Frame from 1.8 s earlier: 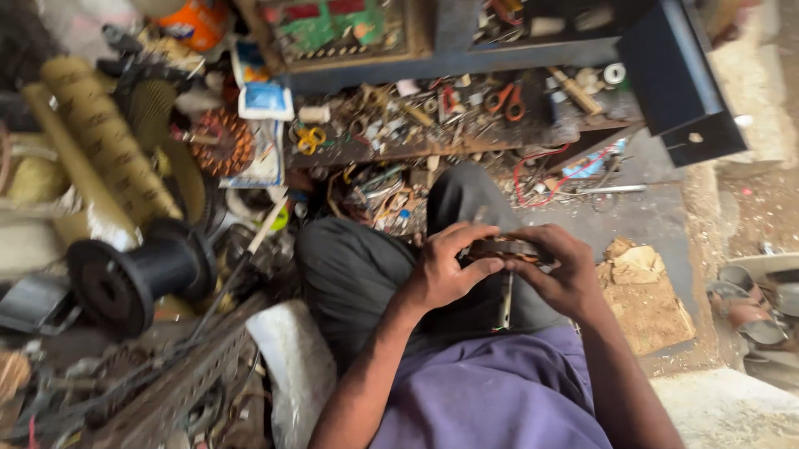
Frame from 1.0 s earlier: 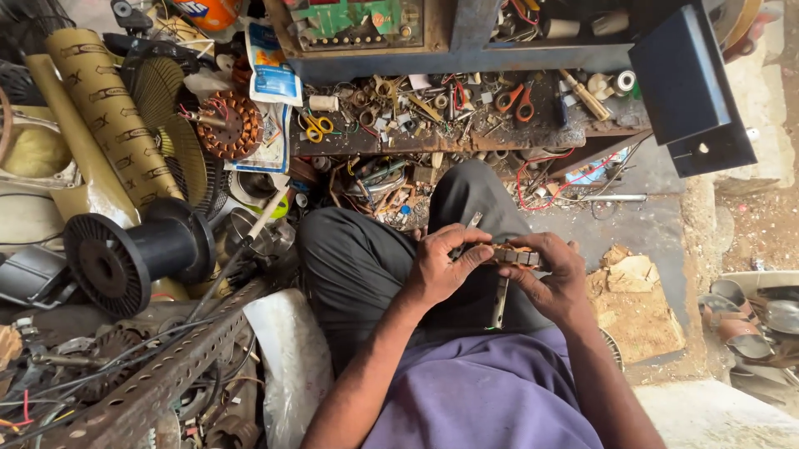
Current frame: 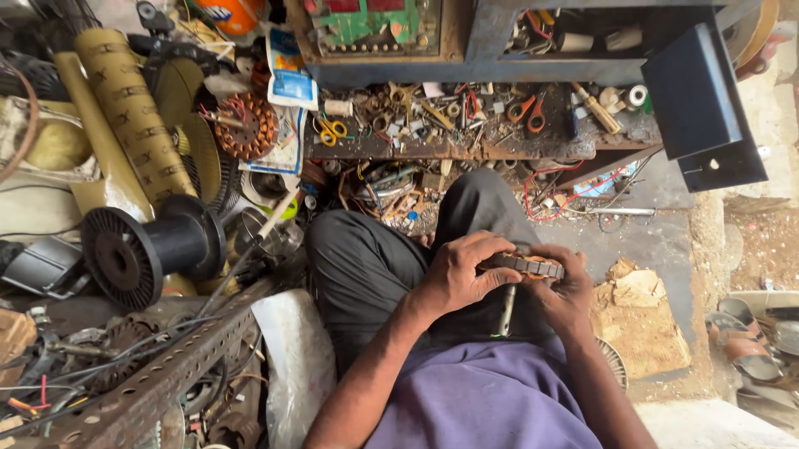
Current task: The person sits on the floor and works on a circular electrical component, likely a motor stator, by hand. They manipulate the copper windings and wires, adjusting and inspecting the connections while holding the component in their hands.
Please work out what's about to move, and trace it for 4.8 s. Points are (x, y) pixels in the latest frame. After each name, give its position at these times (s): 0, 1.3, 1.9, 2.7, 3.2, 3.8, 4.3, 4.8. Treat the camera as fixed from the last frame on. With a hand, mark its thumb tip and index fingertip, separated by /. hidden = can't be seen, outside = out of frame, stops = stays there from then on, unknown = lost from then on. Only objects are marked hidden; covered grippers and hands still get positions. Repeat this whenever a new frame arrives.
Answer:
left hand: (522, 280)/(511, 246) (537, 271)/(525, 247) (521, 268)/(517, 246) (531, 263)/(522, 240) (523, 277)/(516, 248) (529, 279)/(519, 250) (519, 263)/(515, 243) (525, 277)/(517, 253)
right hand: (520, 276)/(534, 253) (523, 265)/(532, 243) (522, 274)/(537, 251) (532, 265)/(534, 242) (529, 276)/(539, 252) (520, 270)/(530, 243) (528, 264)/(541, 238) (516, 273)/(526, 247)

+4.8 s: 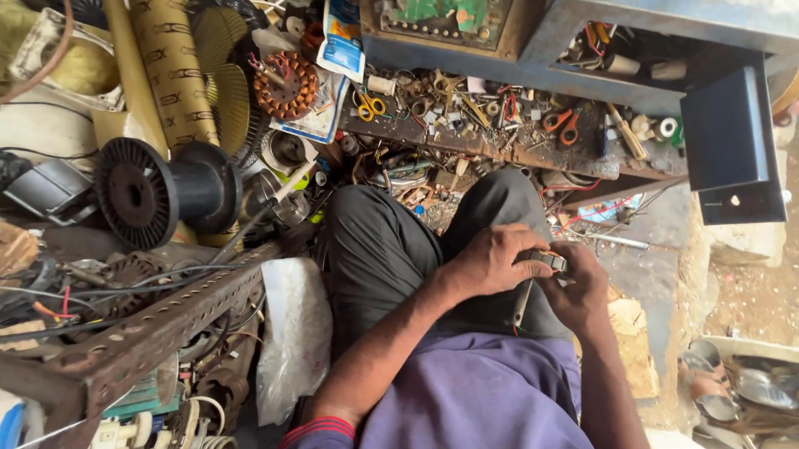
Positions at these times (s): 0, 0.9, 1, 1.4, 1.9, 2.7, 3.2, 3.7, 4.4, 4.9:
copper-wound motor stator with shaft: (538, 261) (553, 254) (549, 251) (552, 254) (552, 250) (563, 250) (568, 262) (571, 264) (573, 269) (590, 272)
small flat metal blade: hidden hidden hidden hidden hidden hidden hidden hidden (570, 228) (579, 213)
left hand: (552, 272)/(547, 248) (549, 263)/(548, 241) (552, 259)/(551, 236) (564, 263)/(560, 241) (559, 260)/(556, 236) (558, 261)/(560, 231) (557, 273)/(566, 242) (560, 275)/(571, 246) (566, 272)/(577, 246) (597, 282)/(598, 226)
right hand: (537, 270)/(553, 245) (547, 269)/(568, 248) (540, 264)/(560, 241) (550, 265)/(562, 236) (548, 270)/(566, 232) (564, 270)/(568, 241) (580, 292)/(579, 262) (585, 296)/(583, 265) (578, 296)/(576, 267) (578, 288)/(592, 258)

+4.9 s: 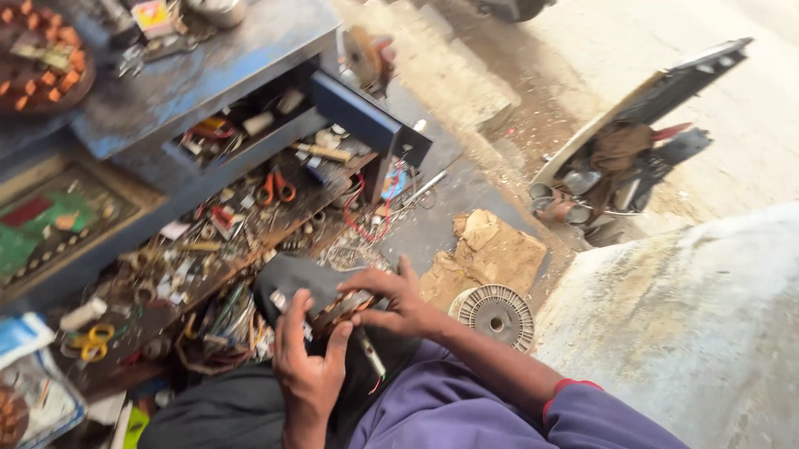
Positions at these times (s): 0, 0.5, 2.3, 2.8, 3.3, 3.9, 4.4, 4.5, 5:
copper-wound motor stator with shaft: (343, 311) (355, 308) hidden hidden hidden (310, 311) (307, 310) (308, 306) (333, 300)
small flat metal blade: (280, 302) (320, 290) hidden hidden hidden hidden (271, 295) (274, 297) (287, 309)
left hand: (346, 321)/(302, 292) (345, 306)/(337, 286) unknown

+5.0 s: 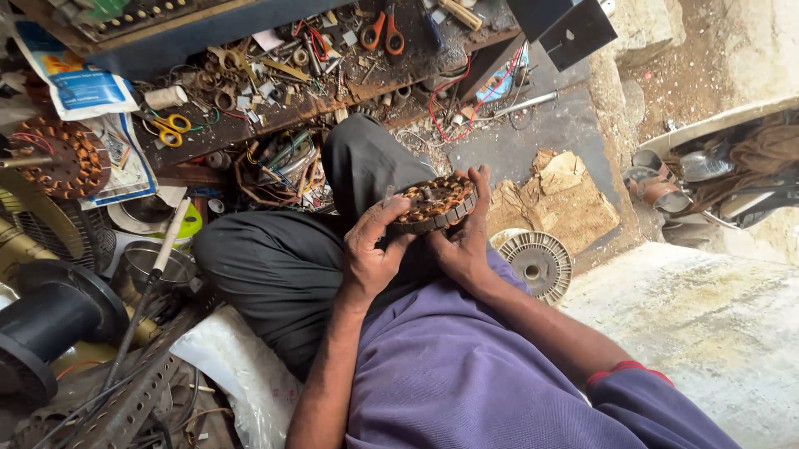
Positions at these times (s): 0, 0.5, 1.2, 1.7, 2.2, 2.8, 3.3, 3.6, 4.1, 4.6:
copper-wound motor stator with shaft: (432, 205) (428, 221) (433, 213) (449, 208) (456, 207) (442, 213) (416, 213) (410, 192) stops
small flat metal blade: (388, 196) hidden hidden hidden hidden (353, 186) (343, 238) (336, 225) (341, 225) (370, 228)
left hand: (418, 236)/(404, 203) (421, 255)/(427, 221) (445, 241)/(434, 223) (432, 235)/(419, 209) (453, 241)/(443, 213) (363, 200)/(373, 188) (355, 257)/(353, 252) (346, 242)/(337, 209) (346, 229)/(371, 211) (355, 244)/(358, 227)
right hand: (433, 230)/(476, 173) (466, 230)/(479, 167) (479, 213)/(482, 159) (505, 183)/(450, 168) (501, 179)/(468, 166) (505, 185)/(442, 174) (464, 192)/(428, 177) (449, 174)/(424, 159) (447, 183)/(421, 165) (456, 175)/(423, 166)

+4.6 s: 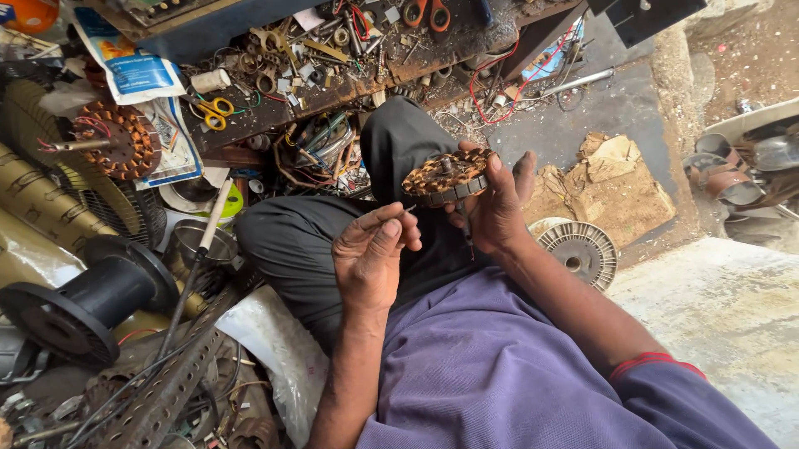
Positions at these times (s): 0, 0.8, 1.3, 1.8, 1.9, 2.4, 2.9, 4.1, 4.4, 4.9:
small flat metal blade: (407, 211) hidden hidden hidden hidden hidden (447, 209) (438, 207) (428, 210) (413, 215)
left hand: (391, 227)/(395, 209) (419, 200)/(419, 181) (417, 212)/(408, 179) (430, 205)/(428, 181) (435, 207)/(431, 183) (438, 220)/(425, 194) (452, 230)/(444, 206) (445, 229)/(435, 207) (439, 226)/(429, 203) (403, 228)/(401, 209)
right hand: (500, 158)/(464, 147) (504, 163)/(465, 153) (499, 164)/(464, 154) (496, 166)/(464, 151) (496, 167)/(464, 150) (489, 167)/(465, 150) (480, 174)/(467, 150) (473, 176)/(464, 146) (472, 180)/(465, 148) (495, 164)/(463, 157)

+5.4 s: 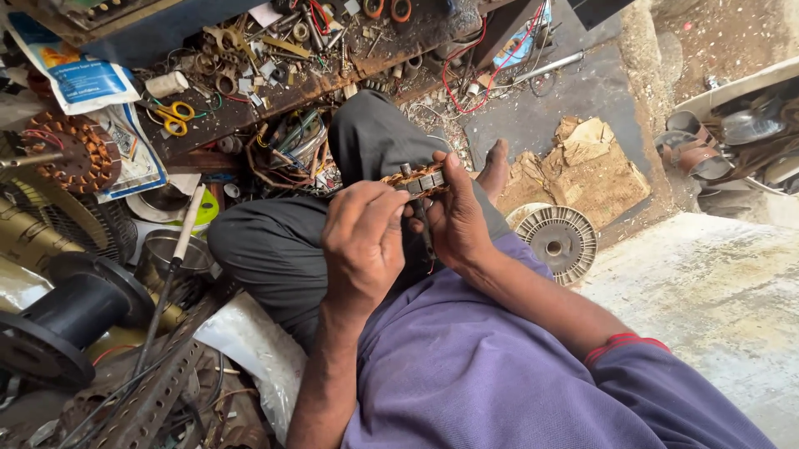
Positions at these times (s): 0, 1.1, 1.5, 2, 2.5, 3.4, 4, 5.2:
copper-wound motor stator with shaft: (412, 183) (400, 185) (408, 187) (402, 201) (397, 208) (420, 192) (423, 197) (415, 193)
left hand: (401, 203)/(402, 192) (331, 208)/(336, 186) (394, 211)/(390, 183) (409, 220)/(393, 190) (392, 215)/(381, 194) (420, 189)/(410, 178) (419, 198)/(416, 183) (419, 190)/(402, 187)
right hand: (456, 159)/(438, 154) (447, 161)/(426, 153) (437, 163)/(425, 152) (416, 209)/(419, 168) (406, 215)/(406, 175) (431, 202)/(430, 172) (425, 215)/(426, 182) (418, 204)/(410, 170)

